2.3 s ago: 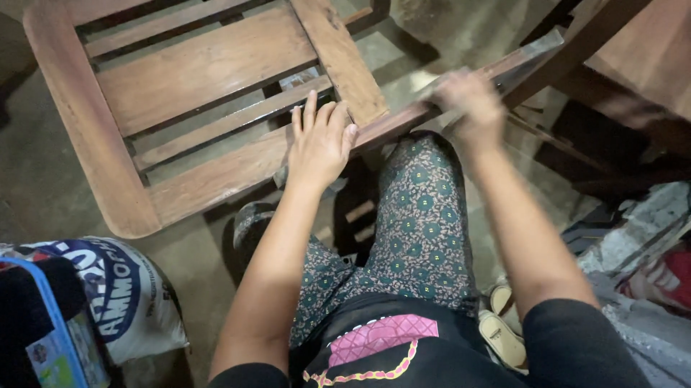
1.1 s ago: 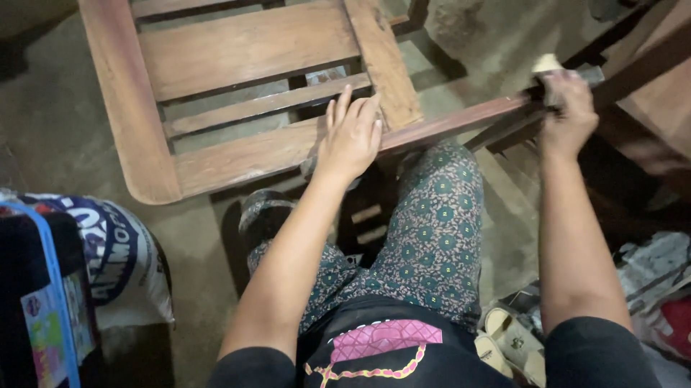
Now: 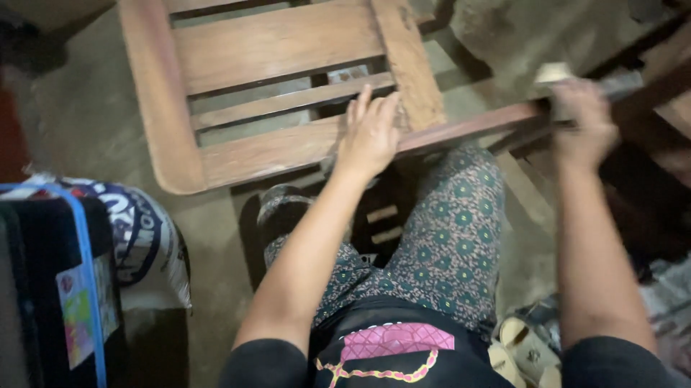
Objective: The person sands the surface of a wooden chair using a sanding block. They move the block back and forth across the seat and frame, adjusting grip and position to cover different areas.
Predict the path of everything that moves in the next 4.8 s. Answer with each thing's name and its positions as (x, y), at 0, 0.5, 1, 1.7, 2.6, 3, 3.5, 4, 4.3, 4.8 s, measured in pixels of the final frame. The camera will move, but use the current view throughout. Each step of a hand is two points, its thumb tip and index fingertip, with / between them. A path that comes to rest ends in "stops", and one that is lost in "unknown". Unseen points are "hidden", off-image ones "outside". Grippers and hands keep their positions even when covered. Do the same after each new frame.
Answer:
folded gray sandpaper sanding block: (558, 91) (515, 102) (502, 104) (593, 79) (502, 120) (434, 132) (508, 104) (501, 105) (510, 105) (454, 135)
right hand: (549, 109)/(549, 90) (522, 121)/(517, 104) (518, 123)/(505, 104) (595, 112)/(584, 75) (500, 123)/(493, 110) (465, 142)/(441, 122) (517, 123)/(502, 109) (511, 113)/(496, 101) (525, 119)/(514, 105) (479, 144)/(459, 128)

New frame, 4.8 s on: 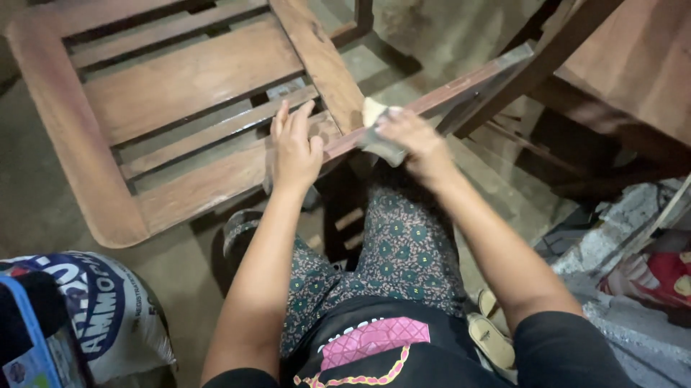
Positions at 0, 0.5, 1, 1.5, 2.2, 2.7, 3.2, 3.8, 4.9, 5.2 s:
folded gray sandpaper sanding block: (382, 131) (367, 114) (345, 154) (304, 175) (345, 149) (297, 177) (303, 172) (301, 175) (365, 142) (307, 168)
left hand: (315, 141)/(313, 104) (353, 138)/(326, 99) (331, 169)/(345, 133) (289, 186)/(311, 156) (334, 162)/(352, 129) (290, 185)/(306, 159) (298, 174)/(312, 153) (296, 176)/(312, 156) (349, 151)/(373, 124) (303, 176)/(319, 150)
right hand: (407, 136)/(384, 125) (360, 118)/(366, 104) (409, 75)/(412, 71) (401, 74)/(410, 79) (404, 76)/(437, 101) (397, 81)/(403, 85) (392, 94)/(418, 100) (398, 93)/(427, 107) (407, 93)/(430, 105) (403, 91)/(422, 103)

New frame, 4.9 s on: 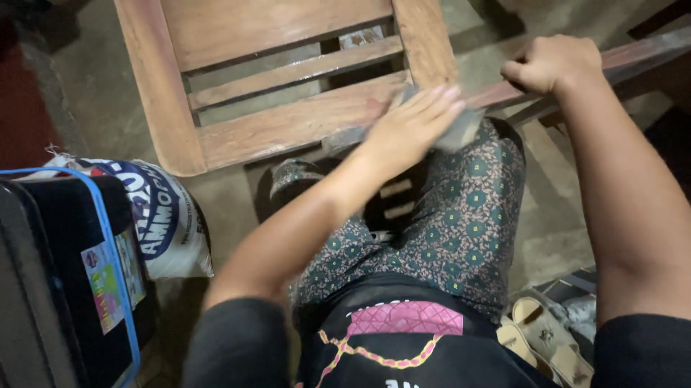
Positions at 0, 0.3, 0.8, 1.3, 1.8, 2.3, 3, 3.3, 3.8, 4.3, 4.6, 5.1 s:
folded gray sandpaper sanding block: (445, 121) (373, 138) (354, 152) (418, 127) (470, 108) (415, 127) (435, 109) (374, 131) (441, 116) (324, 151) (326, 159) (332, 160)
left hand: (423, 128)/(461, 103) (367, 146)/(391, 122) (350, 148)/(373, 133) (400, 131)/(431, 110) (448, 117)/(482, 93) (411, 133)/(433, 107) (443, 116)/(447, 92) (377, 136)/(387, 110) (437, 123)/(442, 96) (309, 165)/(320, 139) (328, 164)/(338, 147) (332, 163)/(348, 148)
right hand: (510, 68)/(534, 87) (506, 65)/(524, 83) (508, 68)/(525, 86) (511, 66)/(526, 83) (509, 63)/(527, 81) (504, 62)/(523, 74) (501, 62)/(521, 75) (509, 62)/(525, 79) (508, 63)/(528, 72) (471, 69)/(466, 59) (438, 85)/(447, 91) (498, 68)/(502, 75)

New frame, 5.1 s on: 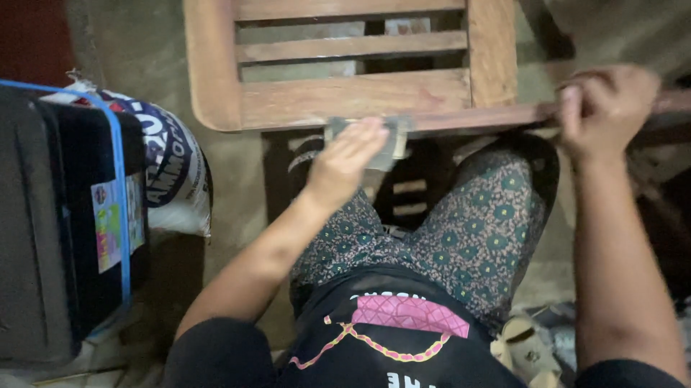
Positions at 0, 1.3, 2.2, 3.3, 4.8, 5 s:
folded gray sandpaper sanding block: (374, 142) (419, 138) (340, 143) (514, 145) (440, 156) (418, 136)
left hand: (371, 146)/(393, 134) (423, 142)/(444, 130) (336, 147)/(363, 138) (503, 156)/(537, 144) (424, 163)/(464, 158) (386, 158)/(421, 131)
right hand: (565, 83)/(564, 92) (640, 77)/(629, 101) (578, 110)/(570, 124) (632, 100)/(617, 115) (655, 123)/(667, 88) (548, 153)/(579, 100)

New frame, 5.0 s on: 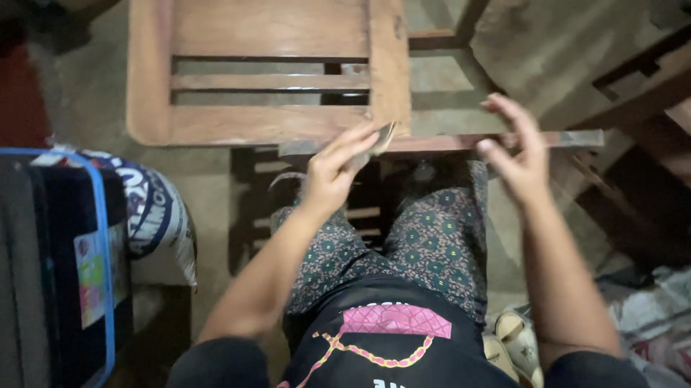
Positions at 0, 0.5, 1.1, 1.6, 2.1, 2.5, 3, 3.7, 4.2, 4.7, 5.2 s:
folded gray sandpaper sanding block: (376, 142) (407, 155) (486, 140) (508, 140) (476, 143) (381, 150) (514, 138) (493, 145) (501, 138) (503, 122) (508, 132)
left hand: (353, 165)/(377, 136) (380, 131)/(383, 120) (348, 110)/(342, 93) (336, 106)/(331, 89) (337, 106)/(333, 91) (339, 108)/(331, 95) (340, 105)/(334, 90) (341, 103)/(336, 91) stops
right hand: (481, 141)/(495, 97) (405, 142)/(405, 132) (462, 154)/(455, 127) (507, 162)/(489, 128) (482, 149)/(462, 131) (384, 154)/(366, 140) (521, 164)/(513, 122) (493, 162)/(486, 126) (480, 157)/(491, 106) (488, 142)/(510, 98) (519, 94)/(525, 122)

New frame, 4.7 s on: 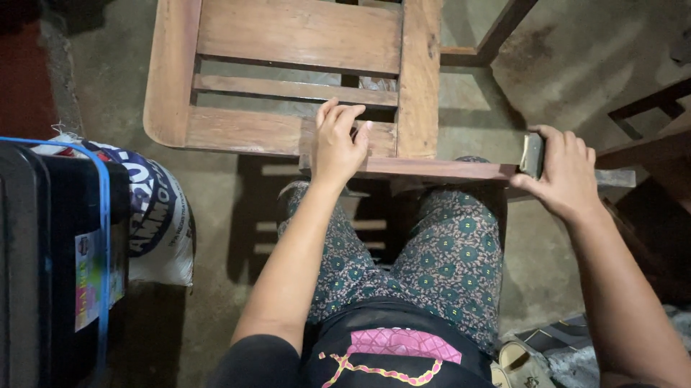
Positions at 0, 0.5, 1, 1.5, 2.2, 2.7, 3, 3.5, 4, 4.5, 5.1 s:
folded gray sandpaper sanding block: (531, 156) (531, 163) (511, 161) (415, 165) (396, 167) (404, 156) (455, 155) (369, 165) (480, 154) (521, 156) (436, 158)
left hand: (368, 124)/(362, 108) (368, 123)/(366, 111) (349, 119)/(347, 105) (334, 122)/(324, 99) (337, 129)/(327, 110) (340, 128)/(332, 105) (334, 130)/(328, 100) (331, 137)/(327, 100) (331, 133)/(331, 96) (329, 136)/(329, 100) (329, 137)/(327, 101)
right hand: (516, 176)/(539, 132) (547, 128)/(549, 155) (527, 137)/(522, 152) (426, 133)/(432, 141) (406, 138)/(404, 139) (424, 126)/(427, 132) (462, 133)/(465, 144) (369, 139)/(381, 143) (497, 127)/(491, 132) (524, 133)/(531, 146) (446, 140)/(446, 148)

